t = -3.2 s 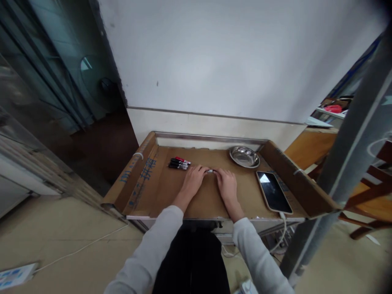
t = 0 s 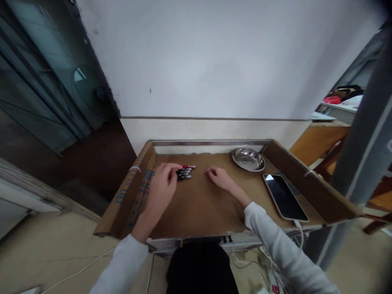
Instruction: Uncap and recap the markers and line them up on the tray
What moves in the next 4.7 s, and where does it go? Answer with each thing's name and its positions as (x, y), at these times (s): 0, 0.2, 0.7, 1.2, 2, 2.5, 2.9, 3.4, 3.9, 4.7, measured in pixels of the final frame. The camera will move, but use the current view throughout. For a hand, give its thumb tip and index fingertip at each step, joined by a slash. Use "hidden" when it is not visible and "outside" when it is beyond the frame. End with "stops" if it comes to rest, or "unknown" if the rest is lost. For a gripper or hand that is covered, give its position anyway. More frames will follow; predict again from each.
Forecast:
black marker: (184, 177) (184, 177) (194, 182) (208, 165) (198, 157) (203, 169) (206, 167) (206, 167) (207, 168) (203, 168)
left hand: (176, 173)/(178, 168) (182, 181)/(184, 178) (193, 183)/(193, 182) (209, 166)/(208, 158) (192, 153)/(192, 146) (201, 172)/(204, 171) (206, 179)/(206, 173) (204, 177)/(206, 173) (203, 171)/(202, 169) (178, 182)/(178, 178)
right hand: (211, 172)/(205, 173) (207, 170)/(203, 170) (203, 169)/(200, 173) (209, 167)/(209, 164) (212, 164)/(208, 161) (210, 171)/(208, 166) (212, 177)/(210, 171) (211, 171)/(208, 167) (211, 170)/(207, 166) (205, 171)/(202, 167)

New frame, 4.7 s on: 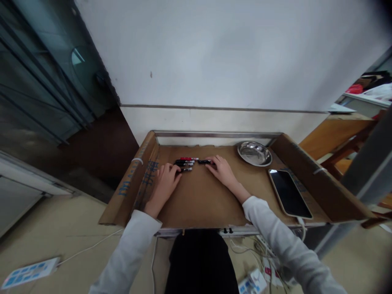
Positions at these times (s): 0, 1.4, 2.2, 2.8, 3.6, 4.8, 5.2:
black marker: (184, 169) (212, 179) (211, 175) (211, 168) stops
black marker: (184, 165) (184, 165) (184, 165) (184, 165) (187, 173) (203, 169) (210, 178)
left hand: (180, 174)/(180, 171) (206, 178)/(205, 176) (208, 179)/(210, 175) (203, 170)/(206, 167) (183, 174)/(182, 169) (194, 164)/(190, 160) (207, 180)/(209, 178)
right hand: (207, 165)/(205, 160) (222, 165)/(220, 160) (218, 181)/(216, 177) (219, 169)/(214, 168) (225, 171)/(217, 170) (224, 171)/(219, 166) (212, 183)/(207, 178)

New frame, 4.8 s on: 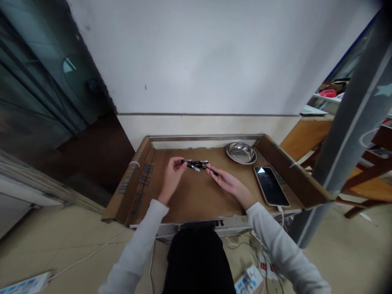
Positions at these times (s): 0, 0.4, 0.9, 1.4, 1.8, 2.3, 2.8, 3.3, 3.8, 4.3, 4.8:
black marker: (191, 166) (199, 173) (202, 174) (201, 171) stops
black marker: (178, 164) (178, 164) (178, 164) (178, 164) (178, 164) (179, 167) (193, 162) (191, 165) (201, 174) (203, 176) (202, 172)
left hand: (187, 164)/(183, 161) (199, 179)/(201, 177) (203, 181)/(205, 175) (196, 175)/(198, 171) (192, 170)/(194, 168) (173, 170)/(173, 168) (196, 164)/(197, 158) (182, 161)/(181, 157) (194, 177)/(197, 175) (201, 181)/(203, 181) (202, 177)/(203, 169)
right hand: (213, 169)/(210, 165) (203, 180)/(198, 176) (208, 179)/(204, 178) (209, 173)/(207, 173) (208, 172)/(206, 171) (206, 171)/(203, 170) (202, 170)/(199, 167) (210, 173)/(206, 168) (204, 183)/(196, 179) (211, 182)/(207, 178) (206, 173)/(205, 168)

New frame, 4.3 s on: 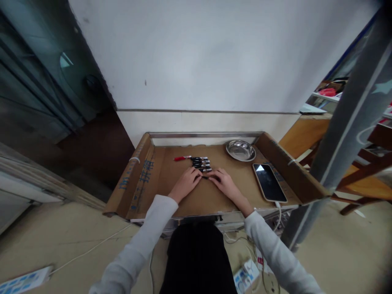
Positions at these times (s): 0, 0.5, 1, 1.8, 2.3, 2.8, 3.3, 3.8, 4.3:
red marker: (183, 158) (183, 158) (183, 158) (183, 158) (183, 157) (202, 169) (199, 169) (202, 178) (203, 174)
left hand: (201, 177)/(203, 177) (202, 173)/(203, 165) (194, 176)/(199, 175) (197, 172)/(198, 171) (185, 161)/(187, 154) (199, 174)/(203, 168) (197, 170)/(196, 163) (196, 177)/(195, 176) (197, 176)/(200, 173)
right hand: (211, 178)/(207, 174) (206, 169)/(205, 164) (209, 173)/(207, 168) (209, 172)/(208, 171) (211, 170)/(209, 170) (208, 162)/(200, 164) (204, 165)/(202, 163) (212, 170)/(212, 165) (208, 178)/(206, 173)

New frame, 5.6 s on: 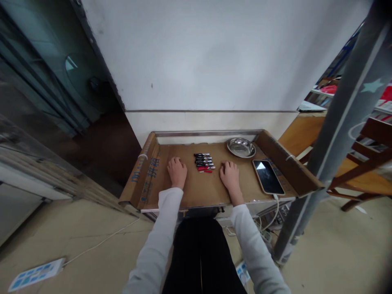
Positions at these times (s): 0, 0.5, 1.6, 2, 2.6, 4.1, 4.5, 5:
red marker: (206, 168) (206, 168) (205, 167) (205, 166) (205, 166) (185, 157) stops
left hand: (181, 163)/(181, 159) (189, 164)/(190, 158) (202, 166)/(204, 164) (203, 167)/(205, 160) (206, 167)/(210, 163) (196, 179)/(201, 172) (203, 178)/(202, 178) (205, 163)/(208, 162)
right hand: (223, 167)/(222, 164) (220, 167)/(217, 164) (209, 165)/(206, 164) (210, 166)/(206, 164) (219, 163)/(215, 161) (213, 168)/(210, 167) (212, 168)/(211, 167) (214, 165)/(212, 163)

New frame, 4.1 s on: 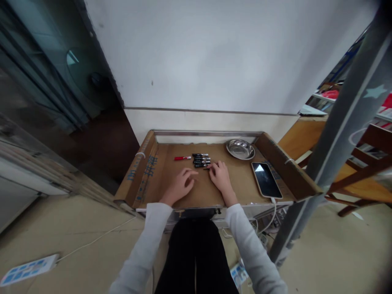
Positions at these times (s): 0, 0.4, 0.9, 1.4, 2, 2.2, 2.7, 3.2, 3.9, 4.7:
black marker: (202, 165) (202, 165) (206, 165) (205, 165) (205, 169) (203, 165) (199, 163) (185, 160) stops
left hand: (193, 180)/(199, 173) (201, 179)/(200, 179) (204, 164)/(207, 163) (205, 167)/(208, 157) (207, 170)/(209, 167) (205, 167)/(207, 163) (202, 164)/(204, 160) (187, 159)/(187, 158) (199, 167)/(201, 165) (203, 169)/(205, 167)
right hand: (212, 169)/(208, 168) (211, 169)/(209, 168) (212, 166)/(211, 164) (210, 168)/(206, 165) (218, 165)/(216, 165) (214, 166)/(212, 165) (207, 171)/(207, 157) (214, 169)/(210, 164) (212, 168)/(210, 166) (206, 170)/(203, 169)

